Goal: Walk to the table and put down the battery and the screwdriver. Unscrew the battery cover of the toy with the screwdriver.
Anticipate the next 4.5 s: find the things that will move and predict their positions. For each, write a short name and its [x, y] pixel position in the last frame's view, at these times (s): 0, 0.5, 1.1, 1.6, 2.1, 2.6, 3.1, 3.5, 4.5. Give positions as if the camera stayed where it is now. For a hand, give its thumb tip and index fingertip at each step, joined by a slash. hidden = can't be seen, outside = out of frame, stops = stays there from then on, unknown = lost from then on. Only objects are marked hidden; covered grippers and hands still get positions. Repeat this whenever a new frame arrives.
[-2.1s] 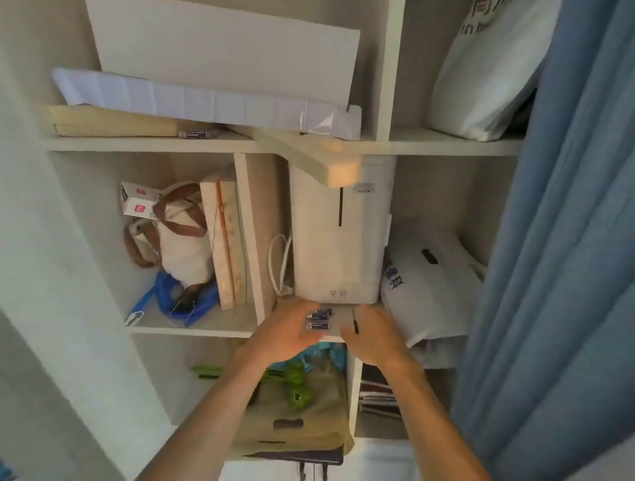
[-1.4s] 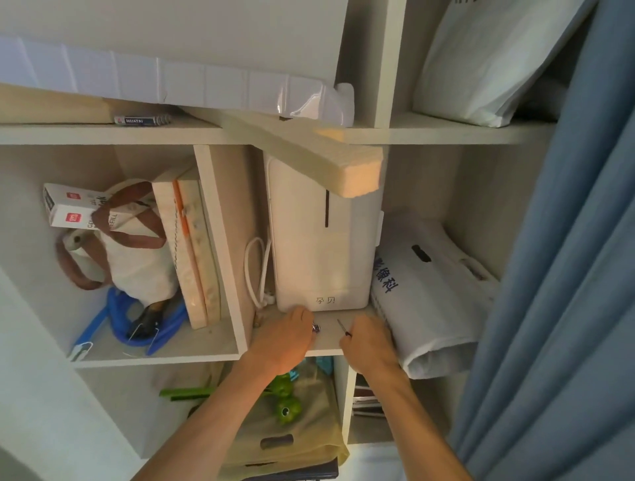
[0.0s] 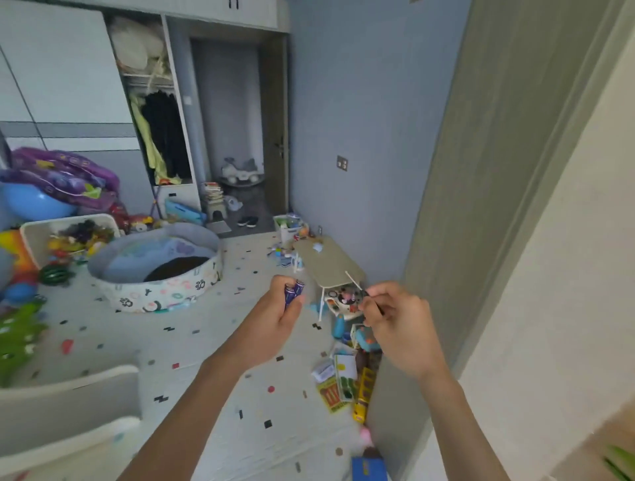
small black screwdriver: [363, 292] [280, 220] [245, 179] [240, 156] [244, 141] [283, 150] [309, 174] [317, 211] [314, 244]
left hand: [300, 292]/[299, 291] [234, 220]/[233, 220] [217, 177]/[217, 179] [219, 151]/[218, 152] [229, 139]/[229, 139] [278, 145]/[278, 144] [307, 168]/[309, 168] [311, 207]/[313, 207] [302, 246]/[304, 247]
right hand: [367, 300]/[365, 302] [281, 225]/[279, 226] [246, 182]/[246, 182] [241, 157]/[241, 159] [245, 143]/[245, 144] [283, 151]/[283, 152] [308, 174]/[308, 175] [316, 212]/[316, 212] [313, 246]/[314, 245]

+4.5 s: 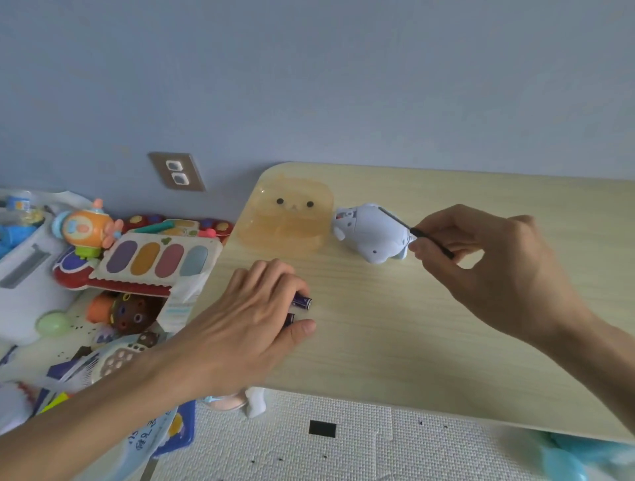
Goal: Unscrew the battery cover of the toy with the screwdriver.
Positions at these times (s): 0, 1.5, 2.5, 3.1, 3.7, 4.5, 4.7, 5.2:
small black screwdriver: [417, 232] [453, 245] [451, 274] [450, 272] [452, 279] [516, 281] [508, 296] hidden
light blue animal toy: [373, 233] [380, 262] [397, 284] [401, 293] [401, 293] [399, 289] stops
light blue battery cover: [380, 230] [395, 262] [415, 287] [418, 295] [419, 296] [416, 288] stops
left hand: [315, 316]/[307, 300] [372, 281]/[380, 230] [386, 301]/[401, 242] [388, 311]/[401, 261] [388, 309]/[407, 262] [382, 305]/[397, 253] stops
right hand: [423, 246]/[419, 238] [483, 258]/[472, 248] [463, 273]/[472, 291] [473, 262]/[464, 291] [463, 273]/[462, 300] [512, 280]/[522, 291] [504, 299]/[513, 303] [429, 331]/[402, 263]

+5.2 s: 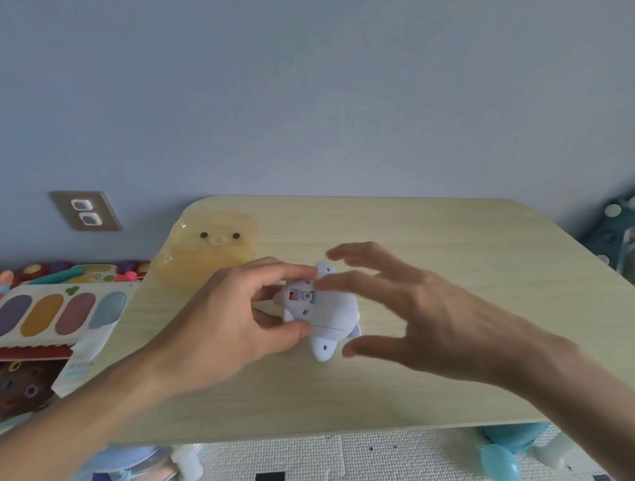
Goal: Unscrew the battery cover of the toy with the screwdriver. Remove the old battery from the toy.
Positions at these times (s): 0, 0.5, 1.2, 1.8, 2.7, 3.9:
light blue animal toy: [321, 309] [321, 311] [322, 310] [318, 311] [332, 326] [332, 343]
light blue battery cover: [335, 308] [333, 312] [362, 285] [401, 316] hidden hidden
orange battery: hidden hidden [327, 293] [327, 294] [321, 305] [316, 320]
orange battery: hidden hidden [327, 307] [326, 308] [327, 318] [323, 337]
orange battery: hidden hidden [326, 322] [323, 324] [331, 333] [330, 350]
left hand: [307, 330]/[319, 275] [308, 326]/[323, 273] [302, 327]/[313, 276] [297, 328]/[309, 277] [349, 351]/[359, 303] [350, 361]/[344, 318]
right hand: [348, 347]/[319, 284] [350, 325]/[300, 286] [362, 318]/[361, 257] [401, 343]/[386, 293] [356, 306]/[344, 283] [352, 324]/[330, 308]

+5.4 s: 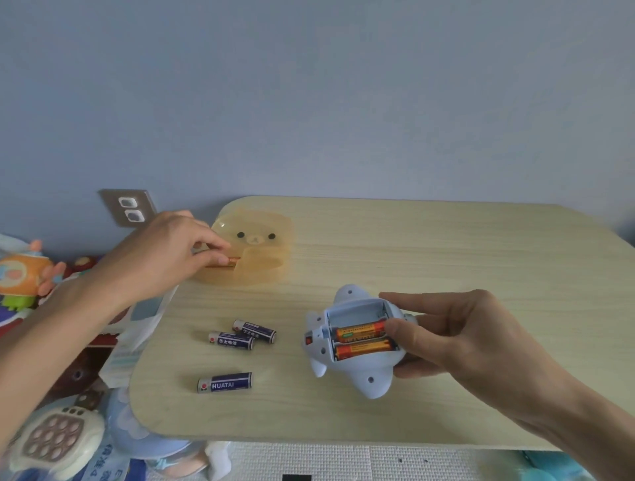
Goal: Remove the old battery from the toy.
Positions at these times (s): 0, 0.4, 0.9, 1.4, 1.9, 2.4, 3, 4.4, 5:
light blue animal toy: [357, 339] [360, 325] [361, 331] [362, 339] [365, 342] [369, 347] [377, 354] [358, 342] [363, 332]
orange battery: [359, 331] [363, 320] [368, 327] [375, 336] [382, 342] [385, 345] [390, 331] [222, 263] [226, 264]
orange battery: [363, 348] [365, 337] [366, 345] [369, 350] [373, 358] [369, 360] [382, 367] [369, 347] [366, 346]
left hand: [228, 260]/[232, 249] [337, 383]/[355, 279] [348, 358]/[362, 282] [352, 363]/[372, 289] [352, 362]/[378, 306] [353, 370]/[380, 303] [354, 365]/[382, 316] [344, 351]/[353, 320] [347, 365]/[348, 306]
right hand: [390, 325]/[378, 299] [396, 319]/[383, 298] [382, 376]/[373, 321] [369, 399]/[344, 330] [362, 415]/[351, 343] [369, 354]/[356, 345] [371, 337]/[364, 334] [221, 259]/[236, 255] [410, 415]/[383, 295]

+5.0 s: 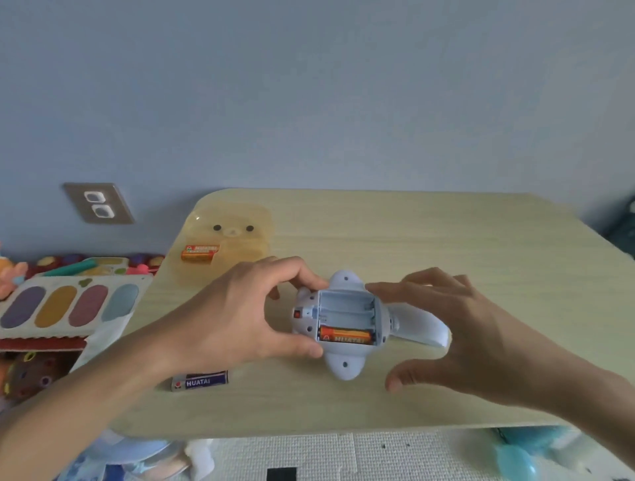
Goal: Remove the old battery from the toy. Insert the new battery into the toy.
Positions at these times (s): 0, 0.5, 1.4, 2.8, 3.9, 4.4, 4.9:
light blue animal toy: [343, 321] [354, 323] [355, 332] [339, 319] [343, 319] [351, 316] [349, 319]
orange battery: [346, 335] [353, 333] [353, 339] [197, 265] hidden [196, 266] [196, 266]
dark blue battery: hidden hidden hidden [236, 325] [302, 264] [353, 294] [354, 301]
left hand: [327, 355]/[328, 297] [347, 367]/[368, 334] [362, 385]/[372, 327] [202, 258]/[209, 249] [330, 275]/[326, 275] [344, 294]/[341, 281] [344, 289]/[347, 279]
right hand: [390, 401]/[362, 284] [383, 349]/[367, 290] [384, 351]/[368, 304] [379, 360]/[362, 310] [381, 355]/[365, 304] [386, 348]/[376, 307] [384, 355]/[370, 302]

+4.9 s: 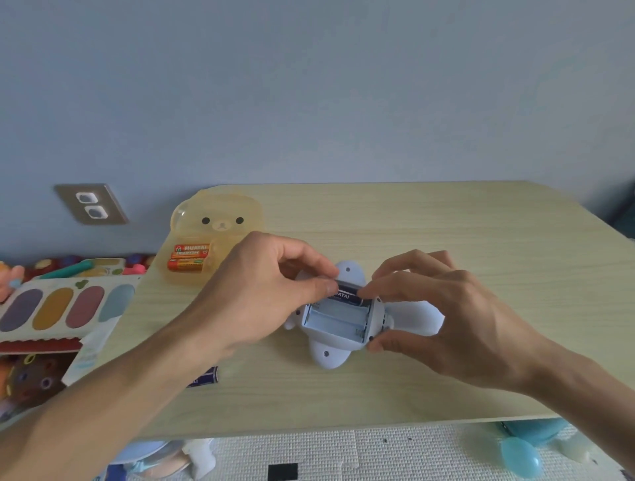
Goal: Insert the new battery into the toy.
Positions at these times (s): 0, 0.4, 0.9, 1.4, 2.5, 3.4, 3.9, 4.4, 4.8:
light blue animal toy: [338, 313] [336, 315] [317, 299] [283, 266] [317, 300] [312, 297] [295, 292] [299, 292] [312, 301]
dark blue battery: [346, 296] [345, 293] [322, 280] [288, 253] [323, 280] [318, 276] [302, 273] [306, 275] [304, 279]
dark blue battery: hidden hidden hidden [185, 334] [337, 283] [314, 293] [297, 288] [300, 291] [303, 294]
dark blue battery: [201, 378] [201, 378] [201, 378] [201, 378] [201, 378] [201, 378] [181, 382] [311, 362] [314, 283]
left hand: [334, 283]/[336, 272] [334, 285]/[332, 270] [294, 328]/[308, 260] [257, 289]/[273, 236] [295, 321]/[307, 262] [292, 317]/[303, 262] [265, 313]/[282, 256] [273, 314]/[287, 258] [285, 321]/[302, 267]
right hand: [374, 350]/[360, 296] [374, 348]/[361, 298] [357, 299]/[345, 265] [237, 347]/[232, 353] [345, 287]/[335, 272] [324, 292]/[320, 296] [207, 368]/[195, 412] [305, 368]/[288, 360] [321, 293]/[311, 280]

